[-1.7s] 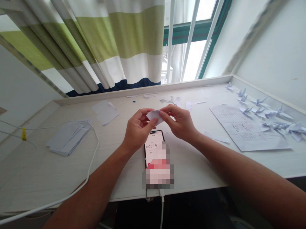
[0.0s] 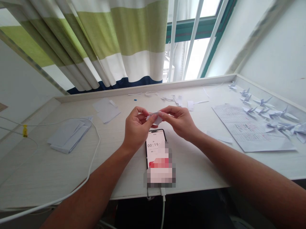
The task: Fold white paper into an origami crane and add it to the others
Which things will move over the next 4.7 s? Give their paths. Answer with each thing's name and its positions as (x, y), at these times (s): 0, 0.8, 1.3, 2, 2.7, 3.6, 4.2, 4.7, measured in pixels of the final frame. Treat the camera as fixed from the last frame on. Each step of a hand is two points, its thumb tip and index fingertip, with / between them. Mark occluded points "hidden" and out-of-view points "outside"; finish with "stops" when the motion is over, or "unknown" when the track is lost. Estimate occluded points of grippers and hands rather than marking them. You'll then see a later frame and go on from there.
left hand: (160, 114)/(149, 116) (163, 118)/(153, 109) (161, 117)/(158, 113) (153, 110)/(153, 113) (151, 108)/(157, 108) (163, 118)/(160, 107) (160, 116)/(158, 116) (158, 116)/(158, 119)
right hand: (157, 114)/(157, 115) (159, 112)/(159, 113) (158, 114)/(161, 119) (157, 125)/(151, 125) (158, 122)/(154, 122) (161, 112)/(164, 109) (157, 118)/(156, 118) (158, 114)/(159, 118)

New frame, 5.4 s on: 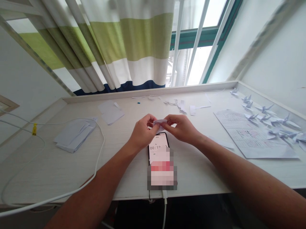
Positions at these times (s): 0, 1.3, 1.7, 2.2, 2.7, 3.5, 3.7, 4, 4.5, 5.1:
partly folded white origami paper: (160, 123) (159, 124) (162, 116) (161, 118) (159, 122) (158, 121) (158, 121) (158, 122) stops
left hand: (161, 123)/(157, 124) (160, 123)/(155, 119) (161, 123)/(159, 110) (159, 124)/(160, 123) (158, 126)/(158, 124) stops
right hand: (160, 124)/(162, 127) (163, 125)/(158, 125) (166, 119)/(160, 118) (165, 120)/(159, 120) (164, 124)/(161, 124) (168, 119)/(167, 121) (165, 121)/(159, 118) (164, 125)/(161, 125) (166, 122)/(164, 123) (166, 121)/(164, 122)

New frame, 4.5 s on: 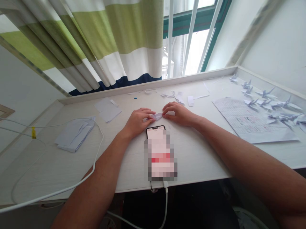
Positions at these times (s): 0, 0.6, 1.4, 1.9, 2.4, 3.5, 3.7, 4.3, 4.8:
partly folded white origami paper: (158, 116) (158, 117) (158, 116) (157, 108) (156, 114) (156, 112) (157, 112) (156, 112) (157, 116)
left hand: (156, 119)/(155, 122) (155, 119)/(155, 119) (155, 118)/(154, 120) (157, 113)/(157, 113) (156, 109)/(155, 110) (159, 113)/(155, 111) (159, 113)/(155, 110) (160, 116)/(155, 108) (164, 120)/(158, 111)
right hand: (164, 115)/(162, 117) (164, 114)/(162, 115) (162, 113)/(163, 115) (157, 111)/(160, 104) (157, 117)/(156, 111) (156, 115)/(157, 114) (157, 114)/(157, 114) (158, 116)/(159, 114) (159, 115)/(157, 114)

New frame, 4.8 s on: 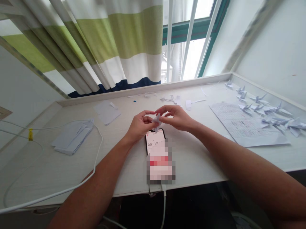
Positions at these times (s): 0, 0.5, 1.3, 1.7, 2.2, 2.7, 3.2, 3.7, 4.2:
right hand: (158, 118)/(156, 117) (159, 116)/(158, 118) (154, 117)/(158, 120) (153, 121)/(158, 122) (155, 120)/(156, 119) (156, 119)/(157, 120) (157, 115)/(158, 118) (162, 106)/(160, 115) (158, 112)/(158, 116)

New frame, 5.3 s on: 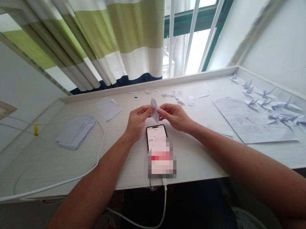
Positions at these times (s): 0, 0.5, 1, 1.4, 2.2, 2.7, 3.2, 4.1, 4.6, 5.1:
partly folded white origami paper: (154, 110) (155, 110) (154, 112) (153, 110) (156, 113) (160, 114) (159, 119) (160, 116) stops
left hand: (155, 106)/(155, 107) (156, 106)/(155, 109) (153, 105)/(151, 104) (149, 105)/(147, 103) (152, 107)/(149, 112) (156, 117)/(155, 117) (159, 116)/(158, 120) (158, 118)/(157, 123) (157, 116)/(155, 122) (158, 120)/(156, 125)
right hand: (156, 110)/(156, 114) (154, 114)/(156, 116) (153, 117)/(155, 118) (155, 113)/(157, 116) (159, 109)/(160, 113) (159, 110)/(161, 114) (158, 114)/(159, 118) (159, 111)/(161, 115) stops

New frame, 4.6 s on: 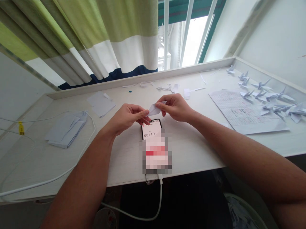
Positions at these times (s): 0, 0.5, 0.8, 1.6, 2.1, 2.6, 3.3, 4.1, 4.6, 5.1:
left hand: (152, 110)/(150, 117) (152, 114)/(151, 119) (150, 113)/(150, 120) (157, 110)/(153, 114) (155, 106)/(154, 110) (156, 107)/(154, 110) (156, 104)/(156, 108) (155, 105)/(154, 108) (158, 106)/(156, 109) (162, 110)/(158, 109)
right hand: (154, 105)/(157, 108) (155, 103)/(158, 107) (156, 102)/(158, 107) (155, 98)/(158, 107) (153, 100)/(157, 112) (153, 100)/(155, 102) (152, 102)/(155, 107) (153, 101)/(153, 107) (154, 101)/(154, 105) (155, 99)/(156, 103)

